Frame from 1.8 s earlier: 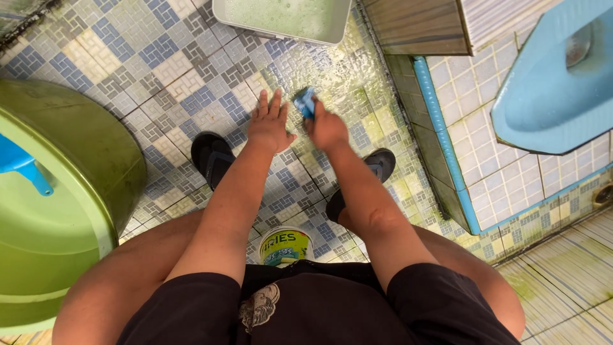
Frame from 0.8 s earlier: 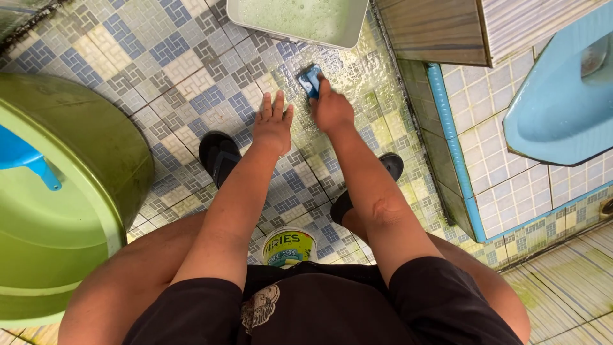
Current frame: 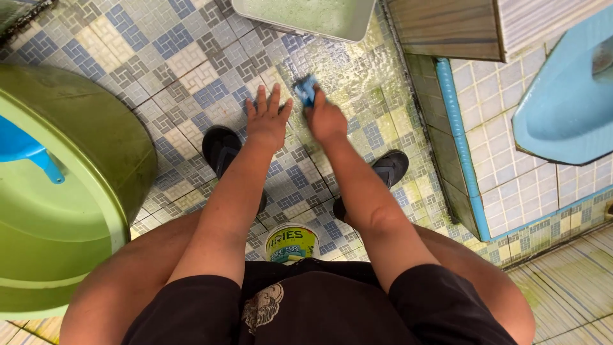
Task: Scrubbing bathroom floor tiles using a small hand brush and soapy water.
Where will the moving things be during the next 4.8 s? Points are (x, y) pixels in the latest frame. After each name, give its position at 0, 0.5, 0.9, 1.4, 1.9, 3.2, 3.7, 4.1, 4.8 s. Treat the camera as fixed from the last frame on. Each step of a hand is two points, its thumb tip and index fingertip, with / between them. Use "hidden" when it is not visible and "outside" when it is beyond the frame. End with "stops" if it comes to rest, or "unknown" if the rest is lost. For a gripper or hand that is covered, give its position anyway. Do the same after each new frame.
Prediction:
small blue scrub brush: (306, 91) (305, 107) (299, 133) (283, 82) (312, 143) (303, 135) (287, 76) (296, 93) (294, 114)
left hand: (275, 130)/(288, 101) (280, 131)/(287, 103) (275, 144)/(279, 114) (273, 143)/(278, 111) (275, 146)/(279, 110) (278, 145)/(281, 109) stops
right hand: (305, 108)/(314, 88) (306, 125)/(314, 103) (302, 149)/(310, 128) (285, 100)/(292, 76) (313, 160)/(321, 140) (306, 151)/(314, 130) (290, 95)/(295, 72) (291, 112)/(301, 97) (288, 119)/(299, 125)

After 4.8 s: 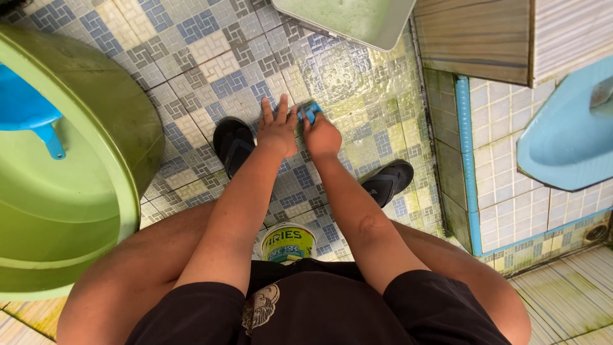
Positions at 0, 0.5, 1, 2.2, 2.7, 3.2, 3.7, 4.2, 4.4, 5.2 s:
small blue scrub brush: (309, 113) (313, 116) (316, 133) (311, 123) (312, 97) (315, 144) (297, 92) (321, 143) (316, 126) (326, 130)
left hand: (288, 145)/(292, 109) (288, 145)/(294, 109) (287, 147)/(292, 109) (284, 141)/(289, 104) (289, 148)/(291, 106) (283, 137)/(283, 102) (281, 144)/(286, 106) (281, 133)/(293, 107) (285, 132)/(300, 109) (287, 139)/(303, 109)
right hand: (303, 117)/(312, 125) (306, 119)/(316, 127) (309, 136)/(320, 145) (308, 133)/(318, 132) (307, 106)/(317, 108) (310, 153)/(320, 153) (294, 100)/(305, 102) (318, 153)/(328, 152) (313, 136)/(323, 137) (321, 136)/(330, 141)

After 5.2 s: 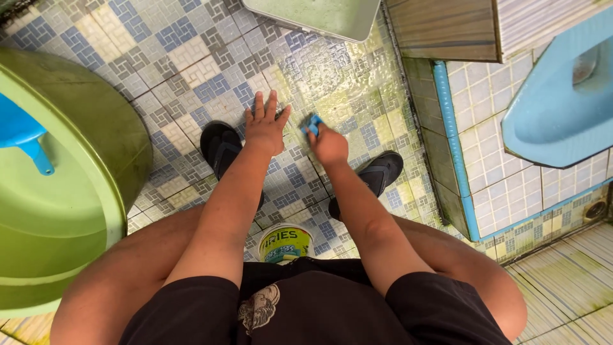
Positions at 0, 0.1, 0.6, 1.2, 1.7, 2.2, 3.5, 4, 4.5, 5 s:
small blue scrub brush: (311, 126) (312, 134) (302, 85) (309, 123) (309, 106) (312, 88) (316, 122) (310, 108) (319, 74) (318, 126)
left hand: (275, 138)/(288, 108) (276, 136)/(287, 106) (277, 136)/(288, 106) (278, 138)/(290, 107) (280, 134)/(289, 105) (281, 134)/(290, 106) (284, 138)/(297, 106) (285, 130)/(299, 102) (290, 137)/(299, 99) (290, 134)/(297, 99)
right hand: (306, 132)/(316, 136) (308, 141)/(318, 144) (298, 92)/(309, 97) (304, 131)/(313, 134) (304, 114)/(313, 118) (305, 94)/(315, 101) (312, 128)/(321, 134) (307, 118)/(318, 118) (312, 78)/(324, 88) (314, 133)/(323, 135)

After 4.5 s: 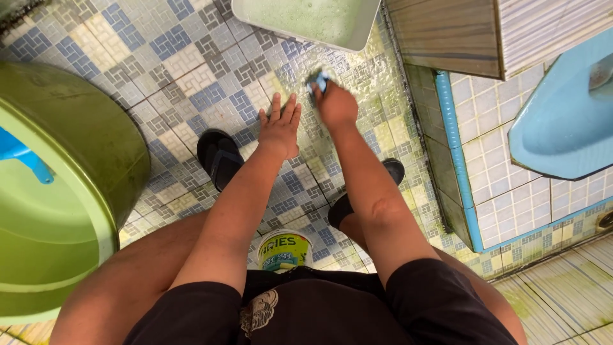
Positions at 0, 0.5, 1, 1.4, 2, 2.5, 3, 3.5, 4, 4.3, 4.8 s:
small blue scrub brush: (317, 82) (317, 134) (323, 77) (327, 137) (338, 74) (332, 133) (342, 93) (341, 117) (343, 92) (349, 76) (342, 126)
left hand: (290, 144)/(299, 106) (290, 141)/(297, 106) (289, 142)/(297, 106) (295, 136)/(304, 105) (290, 139)/(311, 105) (297, 145)/(310, 103) (299, 138)/(310, 102) (309, 134)/(319, 104) (305, 123)/(322, 94) stops
right hand: (310, 86)/(323, 95) (313, 142)/(323, 144) (317, 81)/(330, 87) (322, 144)/(330, 147) (332, 79)/(345, 86) (327, 137)/(335, 144) (336, 97)/(344, 105) (334, 121)/(343, 129) (333, 93)/(346, 102) (343, 76)/(354, 87) (337, 131)/(345, 137)

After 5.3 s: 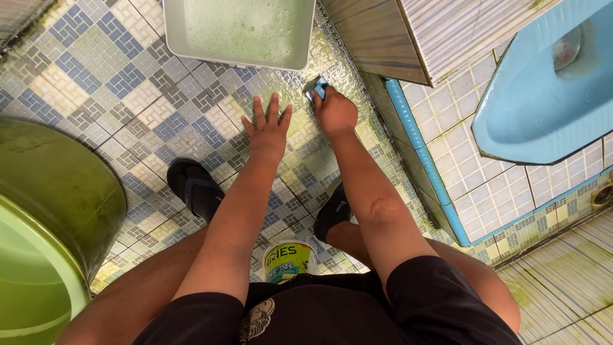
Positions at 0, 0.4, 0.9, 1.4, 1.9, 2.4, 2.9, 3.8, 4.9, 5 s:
small blue scrub brush: (317, 89) (311, 135) (319, 93) (317, 123) (315, 131) (327, 83) (314, 152) (322, 113) (326, 91) (322, 113)
left hand: (273, 137)/(290, 108) (275, 134)/(292, 105) (276, 135)/(296, 107) (281, 139)/(297, 108) (282, 138)/(299, 108) (280, 137)/(301, 109) (284, 143)/(297, 109) (283, 135)/(301, 108) (285, 136)/(307, 106) (285, 134)/(306, 104)
right hand: (311, 93)/(324, 98) (305, 141)/(314, 145) (313, 100)/(323, 104) (312, 130)/(321, 133) (311, 136)/(320, 141) (321, 85)/(334, 95) (312, 160)/(320, 163) (316, 116)/(326, 124) (320, 95)/(330, 103) (316, 117)/(325, 125)

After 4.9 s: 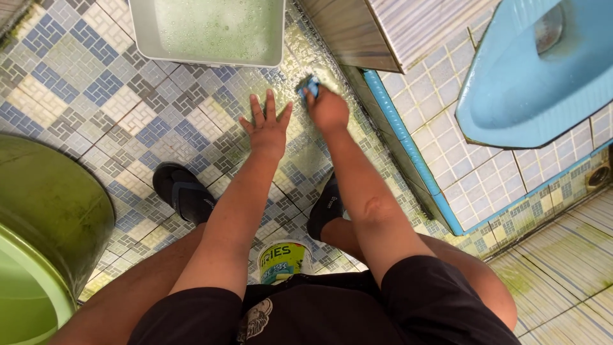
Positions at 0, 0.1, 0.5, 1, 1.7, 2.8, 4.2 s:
small blue scrub brush: (308, 87) (306, 110) (306, 143) (311, 77) (311, 169) (313, 169) (315, 162)
left hand: (271, 135)/(291, 103) (271, 133)/(290, 102) (270, 134)/(286, 104) (270, 136)/(288, 107) (275, 185)/(278, 153) (290, 178)/(293, 146) (288, 158)/(304, 139)
right hand: (302, 91)/(313, 99) (300, 114)/(310, 121) (303, 148)/(311, 153) (303, 82)/(319, 87) (305, 176)/(315, 179) (308, 179)/(317, 176) (310, 169)/(320, 172)

